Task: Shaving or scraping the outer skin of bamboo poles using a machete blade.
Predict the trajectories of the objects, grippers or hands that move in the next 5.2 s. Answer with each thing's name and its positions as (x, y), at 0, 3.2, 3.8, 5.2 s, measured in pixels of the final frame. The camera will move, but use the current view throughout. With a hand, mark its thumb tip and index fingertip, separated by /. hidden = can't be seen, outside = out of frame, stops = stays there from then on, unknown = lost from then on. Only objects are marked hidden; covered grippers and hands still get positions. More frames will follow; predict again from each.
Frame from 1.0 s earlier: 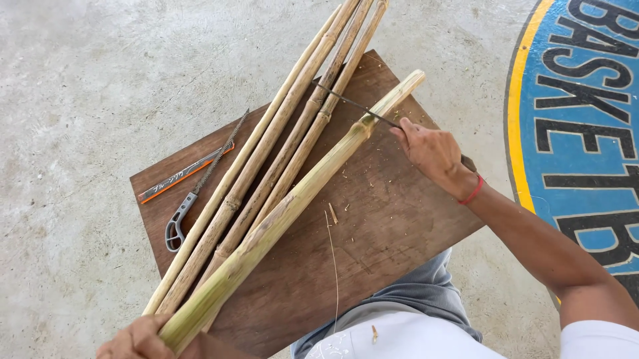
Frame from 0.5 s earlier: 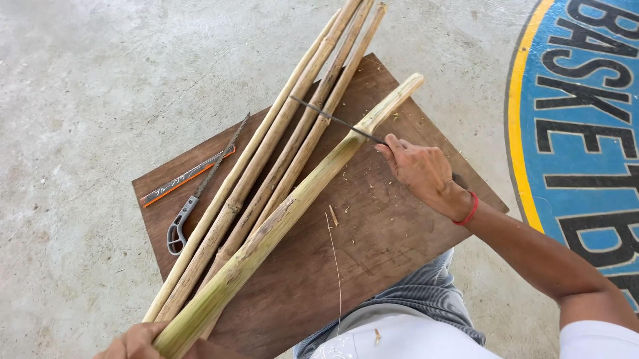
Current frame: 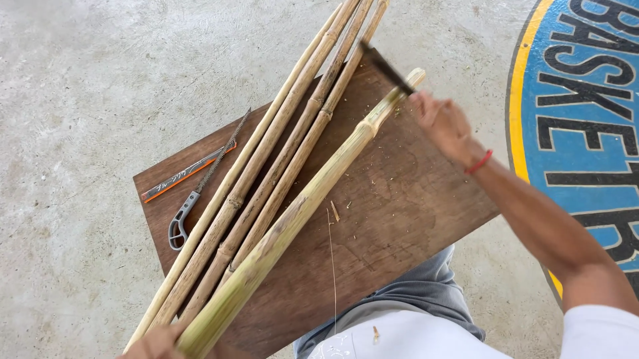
greenish bamboo pole: hidden (287, 215) (260, 208) (274, 212)
dark-bladed machete: (401, 84) (382, 119) (415, 82) (375, 106)
right hand: (410, 99)/(417, 111) (408, 134)/(416, 148) (422, 99)/(426, 115) (394, 122)/(393, 133)

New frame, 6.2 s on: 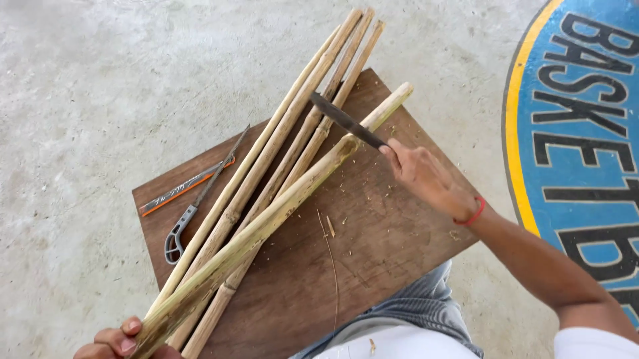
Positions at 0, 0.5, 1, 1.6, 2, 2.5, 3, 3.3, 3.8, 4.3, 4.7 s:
dark-bladed machete: (363, 134) (358, 126) (364, 120) (392, 104) (386, 106) (363, 127) (406, 86) (391, 98) (424, 81) (401, 89) (359, 127)
left hand: (104, 348)/outside outside (96, 358)/outside (101, 356)/outside outside (85, 357)/(110, 347) outside/(114, 342) outside/(114, 351) outside/(136, 345) (66, 351)/(113, 339) (73, 343)/(108, 328)
right hand: (385, 152)/(395, 163) (375, 144)/(386, 159) (381, 140)/(391, 151) (403, 118)/(410, 135) (406, 125)/(403, 132) (385, 139)/(396, 156) (415, 103)/(421, 122) (407, 113)/(406, 121) (434, 94)/(434, 102) (413, 103)/(414, 115) (383, 146)/(389, 154)

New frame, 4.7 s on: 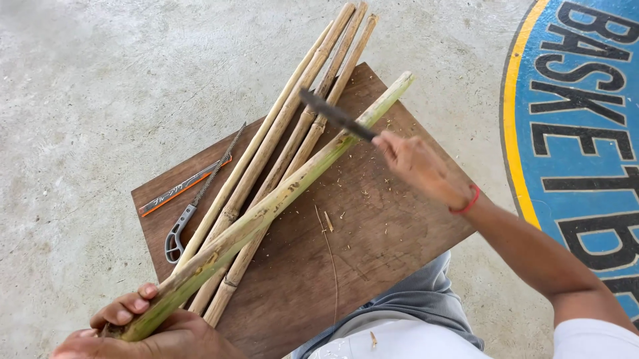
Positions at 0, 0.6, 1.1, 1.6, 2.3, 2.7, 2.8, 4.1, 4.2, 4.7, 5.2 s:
greenish bamboo pole: (261, 214) (264, 218) (264, 218) (261, 226) (265, 218) (263, 221) (265, 222) (255, 224) stops
dark-bladed machete: (355, 128) (362, 124) (366, 121) (365, 127) (386, 105) (380, 124) (404, 104) (374, 114) (418, 89) (363, 130) (360, 131)
left hand: (74, 343)/(109, 329) (84, 354)/(125, 336) (82, 341)/(98, 337) (90, 338)/(101, 332) (93, 330)/(107, 330) (93, 331)/(107, 330) (88, 334)/(97, 332) outside/(89, 333) outside/(86, 333) (84, 334)/(94, 325) (85, 330)/(115, 318)
right hand: (380, 147)/(386, 154) (386, 140)/(396, 151) (389, 137)/(397, 151) (390, 138)/(395, 151) (397, 123)/(402, 127) (403, 136)/(412, 146) (417, 123)/(423, 133) (387, 136)/(388, 139) (424, 106)/(431, 116) (386, 149)/(395, 159) (381, 155)/(392, 164)

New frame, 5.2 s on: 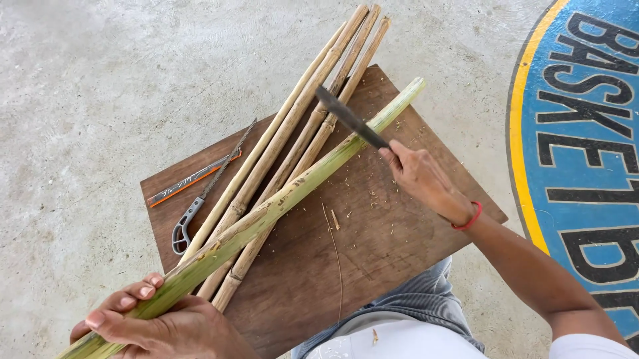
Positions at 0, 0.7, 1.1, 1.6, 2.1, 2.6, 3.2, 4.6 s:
dark-bladed machete: (364, 131) (371, 129) (374, 124) (426, 90) (423, 95) (424, 94) (394, 106) (419, 92)
left hand: (93, 318)/(122, 308) (140, 311)/(120, 296) (121, 302)/(111, 297) (97, 324)/(104, 313) (82, 320)/(102, 308) (90, 320)/(112, 308) (93, 317)/(121, 303) (96, 305)/(77, 301)
right hand: (386, 154)/(396, 164) (389, 145)/(398, 153) (396, 148)/(403, 160) (434, 107)/(441, 120) (432, 111)/(437, 125) (428, 113)/(433, 127) (400, 125)/(403, 133) (427, 111)/(430, 121)

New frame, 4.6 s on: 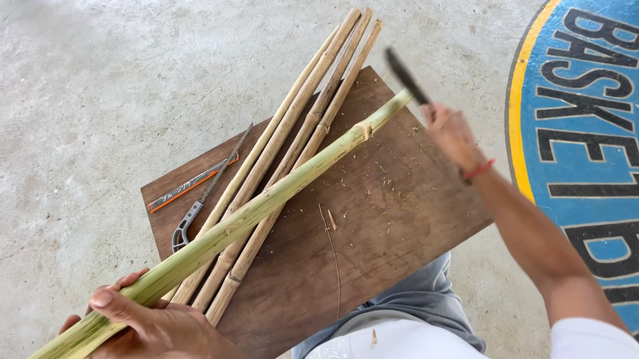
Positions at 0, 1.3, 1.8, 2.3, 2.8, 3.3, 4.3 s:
greenish bamboo pole: (243, 219) (245, 219) (243, 220) (245, 220) (254, 217) (260, 215) (257, 211)
dark-bladed machete: (415, 92) (375, 128) (415, 99) (397, 106) (399, 101) (401, 102) (410, 103)
left hand: (97, 307)/(80, 304) (111, 299)/(91, 303) (112, 297)/(82, 302) (128, 291)/(111, 294) (129, 284)/(122, 289) (127, 294)/(95, 306) (125, 283)/(146, 282)
right hand: (424, 111)/(427, 120) (395, 146)/(401, 159) (422, 113)/(427, 114) (399, 124)/(405, 134) (408, 123)/(413, 133) (409, 122)/(414, 129) (420, 124)/(422, 139)

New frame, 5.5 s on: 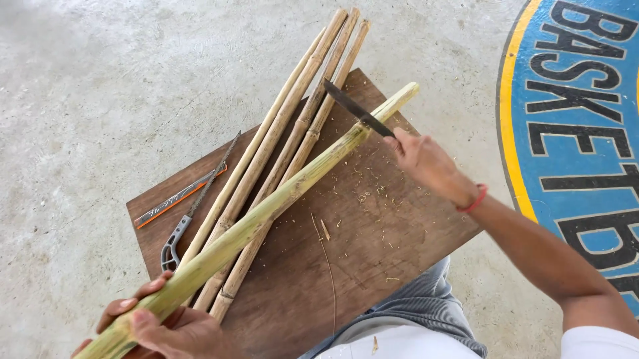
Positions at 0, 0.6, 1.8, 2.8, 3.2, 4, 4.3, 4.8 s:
dark-bladed machete: (371, 122) (372, 121) (429, 88) (414, 88) (392, 92) (410, 83) (363, 112) (367, 127)
left hand: (132, 305)/(106, 314) (134, 304)/(129, 305) (162, 294)/(136, 302) (126, 315)/(139, 314) (156, 309)/(129, 313) (130, 314)/(94, 329) (128, 309)/(126, 311) (123, 302)/(124, 312)
right hand: (391, 136)/(399, 149) (391, 137)/(402, 148) (437, 102)/(440, 115) (422, 102)/(428, 114) (401, 118)/(408, 134) (418, 98)/(425, 112) (382, 128)/(383, 133) (385, 144)/(399, 157)

